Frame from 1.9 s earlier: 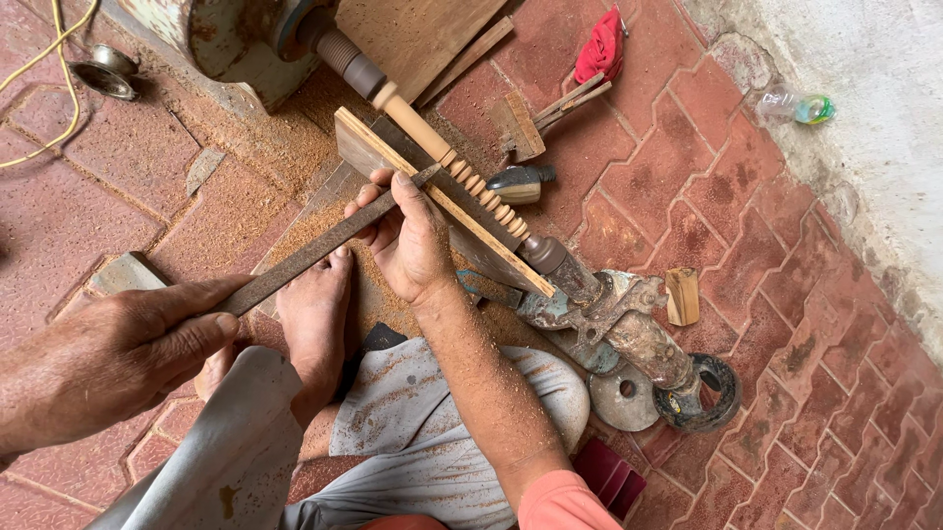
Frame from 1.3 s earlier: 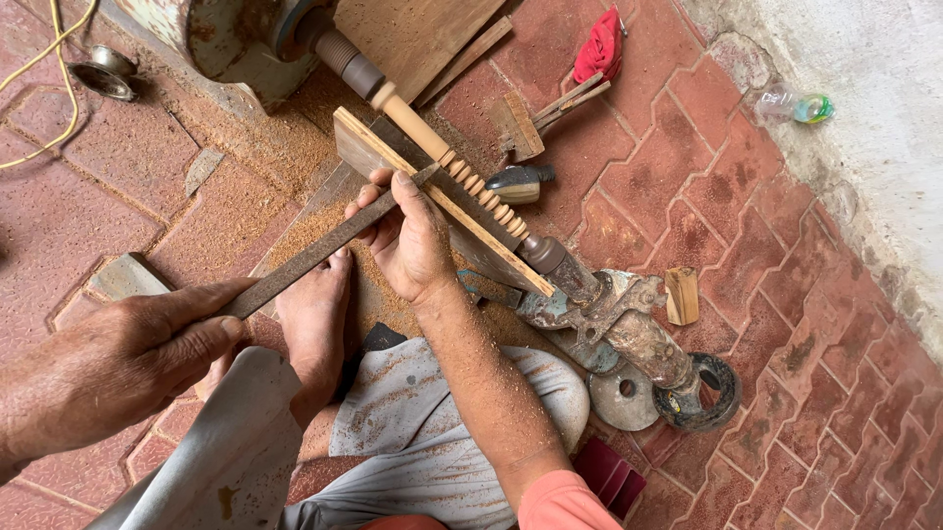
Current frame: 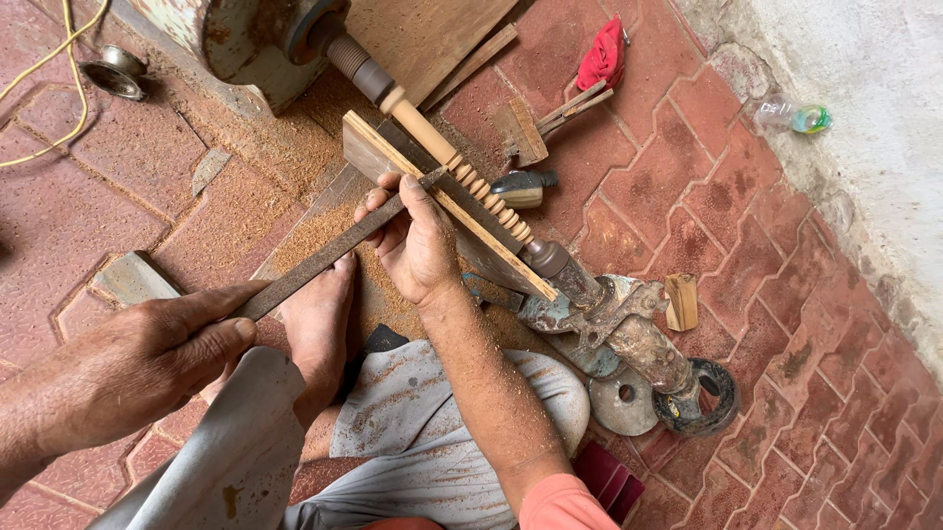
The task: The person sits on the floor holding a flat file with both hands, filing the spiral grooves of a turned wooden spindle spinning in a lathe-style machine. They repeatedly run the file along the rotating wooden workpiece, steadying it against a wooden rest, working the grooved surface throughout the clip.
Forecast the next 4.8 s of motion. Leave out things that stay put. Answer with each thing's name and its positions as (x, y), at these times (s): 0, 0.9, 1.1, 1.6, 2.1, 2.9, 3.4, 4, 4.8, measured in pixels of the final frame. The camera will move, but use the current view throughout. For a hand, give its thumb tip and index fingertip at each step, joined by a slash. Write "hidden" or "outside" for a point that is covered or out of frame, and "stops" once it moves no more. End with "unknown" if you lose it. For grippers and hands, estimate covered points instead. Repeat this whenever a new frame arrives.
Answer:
left hand: (253, 331)/(258, 305) (255, 352)/(247, 323) (255, 348)/(251, 318) (254, 341)/(250, 308) stops

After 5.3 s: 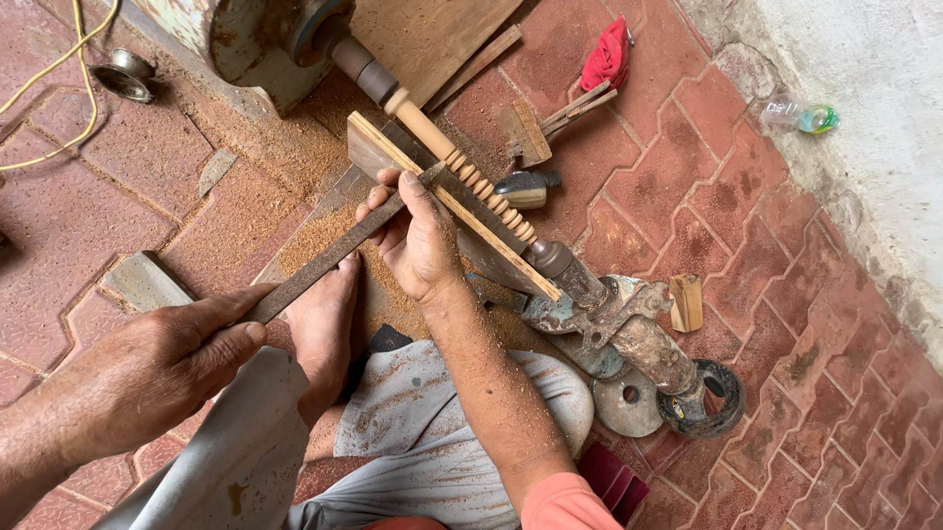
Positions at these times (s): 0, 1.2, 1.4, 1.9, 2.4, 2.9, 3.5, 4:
left hand: (263, 333)/(265, 306) (260, 336)/(260, 307) (266, 348)/(264, 316) (277, 356)/(273, 317) (263, 342)/(256, 311) (264, 343)/(262, 305) (276, 347)/(273, 303) (265, 338)/(260, 305)

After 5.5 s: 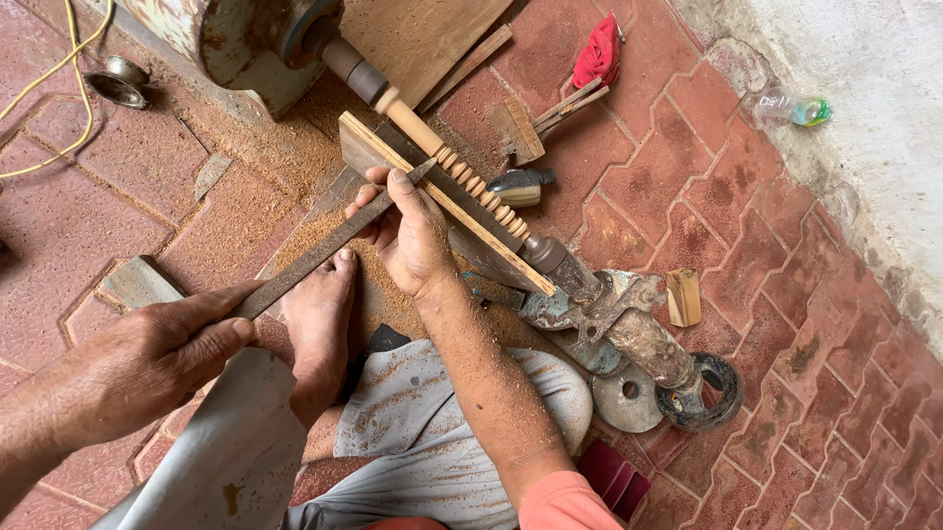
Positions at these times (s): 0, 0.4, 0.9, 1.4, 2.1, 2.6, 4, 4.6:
left hand: (248, 330)/(249, 300) (235, 329)/(238, 294) (258, 336)/(257, 308) (268, 348)/(268, 313) (273, 355)/(269, 313) (264, 344)/(260, 308) stops

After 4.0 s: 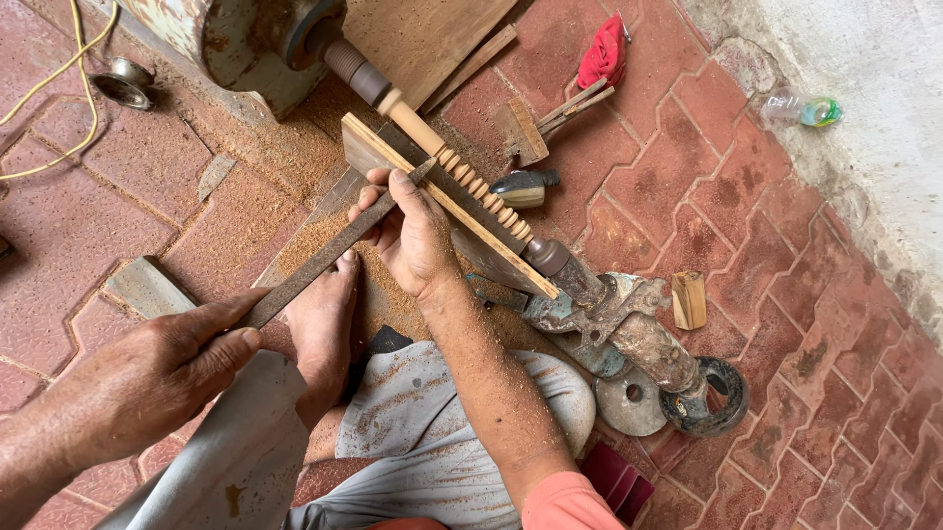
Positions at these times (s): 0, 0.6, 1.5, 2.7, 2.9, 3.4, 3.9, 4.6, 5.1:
long flat metal file: (333, 249) (335, 250) (337, 249) (345, 259) (344, 258) (344, 255) (334, 248) (322, 236) (313, 233)
left hand: (257, 338)/(252, 311) (263, 343)/(260, 312) (261, 341)/(255, 306) (281, 361)/(278, 320) (279, 357)/(279, 314) (275, 353)/(272, 308) (258, 339)/(256, 310) (236, 316)/(244, 280) (222, 306)/(231, 280)

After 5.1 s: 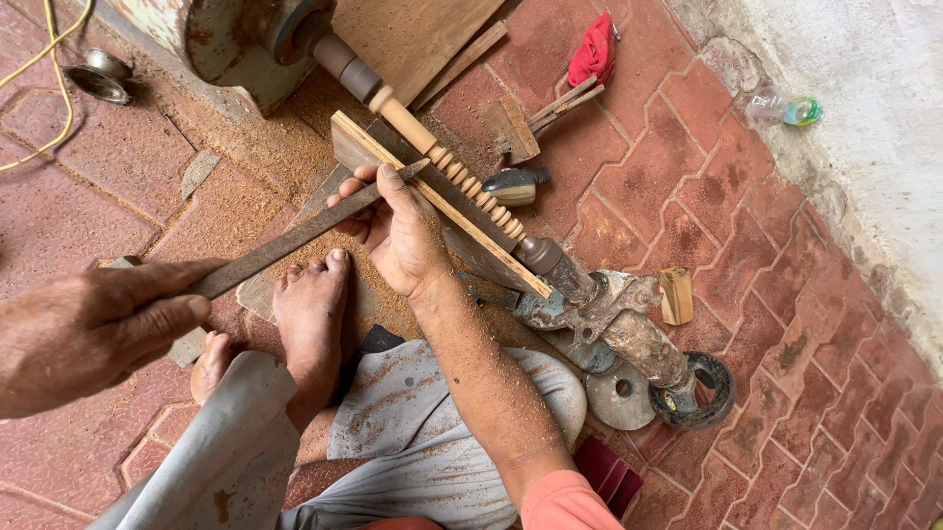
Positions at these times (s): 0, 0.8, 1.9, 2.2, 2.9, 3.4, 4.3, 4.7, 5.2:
long flat metal file: (304, 233) (290, 198) (301, 218) (304, 223) (303, 216) (295, 206) (306, 228) (313, 234) (306, 226)
left hand: (210, 308)/(219, 281) (172, 244)/(178, 220) (197, 280)/(205, 254) (210, 294)/(213, 268) (202, 285)/(207, 253) (188, 266)/(193, 239) (217, 306)/(222, 271) (227, 316)/(227, 285) (214, 300)/(217, 266)

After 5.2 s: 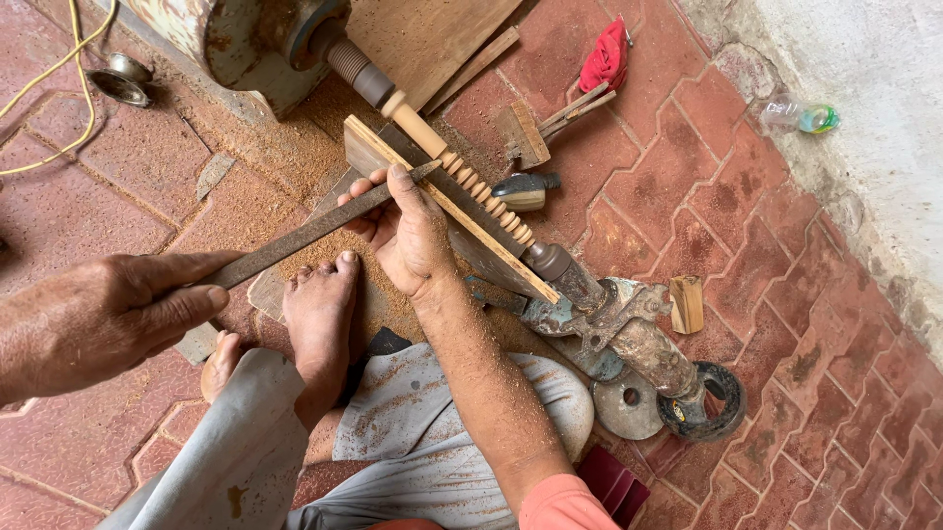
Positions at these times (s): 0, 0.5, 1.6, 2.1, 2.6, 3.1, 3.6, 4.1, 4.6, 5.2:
long flat metal file: (317, 228) (313, 220) (340, 259) (357, 271) (357, 271) (354, 270) (354, 266) (353, 264) (356, 269) (347, 265)
left hand: (226, 300)/(229, 267) (214, 287)/(222, 253) (262, 359)/(259, 320) (312, 377)/(306, 334) (311, 378)/(305, 332) (307, 375)/(303, 325) (296, 370)/(297, 314) (293, 367)/(291, 317) (305, 373)/(304, 324) (281, 368)/(280, 317)

